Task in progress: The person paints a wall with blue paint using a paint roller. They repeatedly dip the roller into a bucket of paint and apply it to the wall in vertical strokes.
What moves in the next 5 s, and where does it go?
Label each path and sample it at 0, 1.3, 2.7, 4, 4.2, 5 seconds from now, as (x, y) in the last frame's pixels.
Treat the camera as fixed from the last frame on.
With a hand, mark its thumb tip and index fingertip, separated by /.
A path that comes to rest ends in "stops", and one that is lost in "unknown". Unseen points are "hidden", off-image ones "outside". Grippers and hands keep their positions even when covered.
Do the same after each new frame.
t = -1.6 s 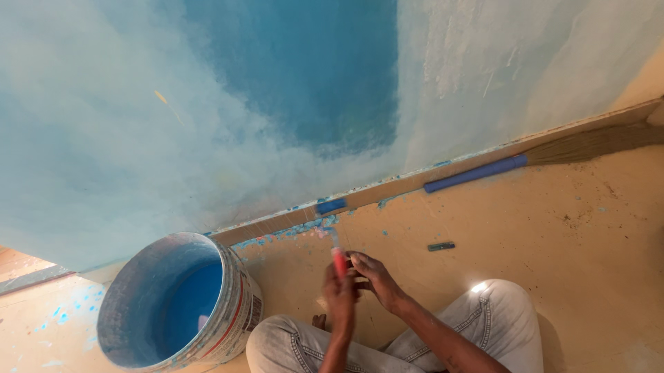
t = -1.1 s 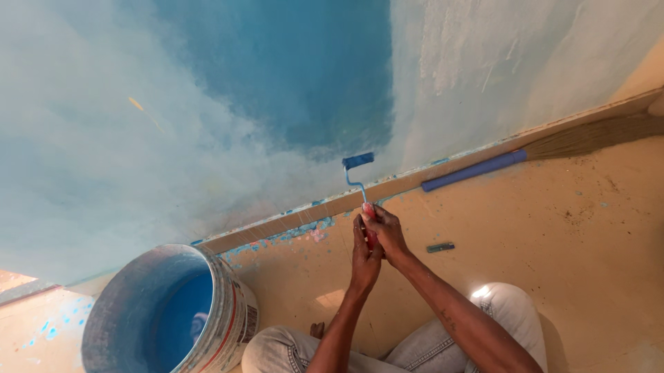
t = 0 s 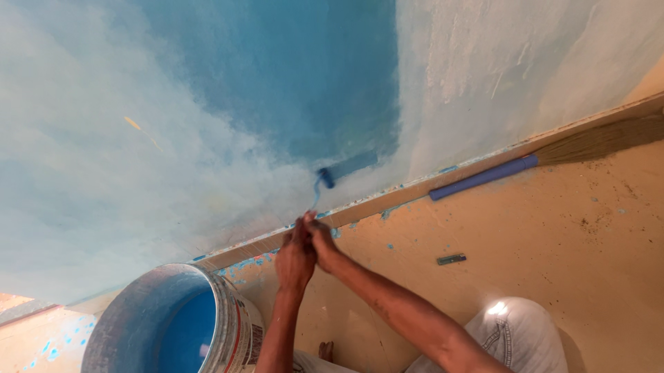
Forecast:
small blue paint roller with red handle: (316, 197) (372, 171) (374, 173) (335, 196) (352, 165) (356, 192)
left hand: (306, 239)/(298, 215) (364, 215)/(354, 188) (367, 222)/(364, 196) (338, 240)/(329, 220) (355, 217)/(347, 199) (378, 227)/(376, 215)
right hand: (306, 209)/(298, 219) (363, 186)/(353, 195) (364, 192)/(361, 204) (331, 221)/(332, 225) (350, 197)/(353, 201) (363, 219)/(371, 209)

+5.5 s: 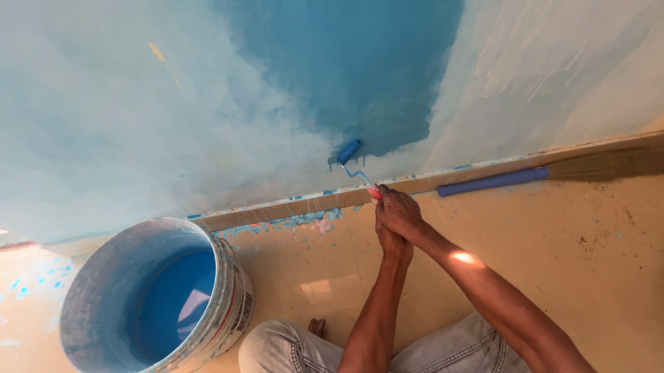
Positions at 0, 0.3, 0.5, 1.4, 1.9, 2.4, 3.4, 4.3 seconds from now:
small blue paint roller with red handle: (359, 173) (352, 171) (344, 166) (328, 155) (330, 156) (320, 142) (309, 126) (306, 120)
left hand: (377, 206)/(388, 195) (369, 207)/(378, 196) (366, 206)/(368, 194) (350, 203)/(351, 190) (345, 200)/(351, 187) (339, 191)/(345, 179) (336, 176)/(336, 163) (331, 167)/(328, 151)
right hand: (379, 200)/(380, 186) (369, 200)/(369, 184) (360, 199)/(363, 185) (345, 192)/(348, 177) (345, 191)/(347, 175) (336, 180)/(338, 167) (327, 164)/(330, 151) (316, 154)/(324, 142)

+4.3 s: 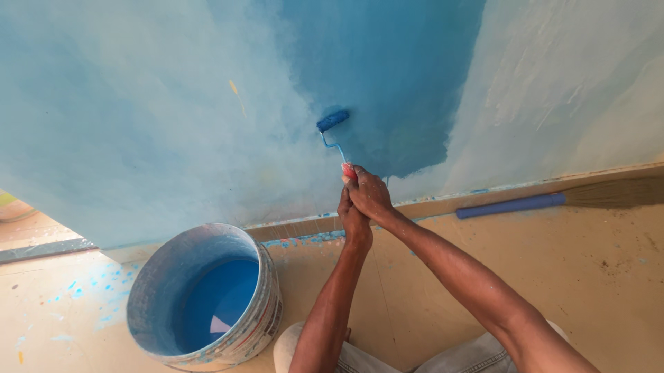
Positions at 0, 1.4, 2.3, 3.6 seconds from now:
small blue paint roller with red handle: (336, 146) (324, 124) (365, 189) (360, 189)
left hand: (357, 188)/(354, 174) (346, 172)/(342, 158) (378, 225)/(379, 214) (374, 230)/(369, 216)
right hand: (344, 175)/(351, 166) (331, 157)/(339, 145) (372, 217)/(376, 206) (364, 217)/(369, 205)

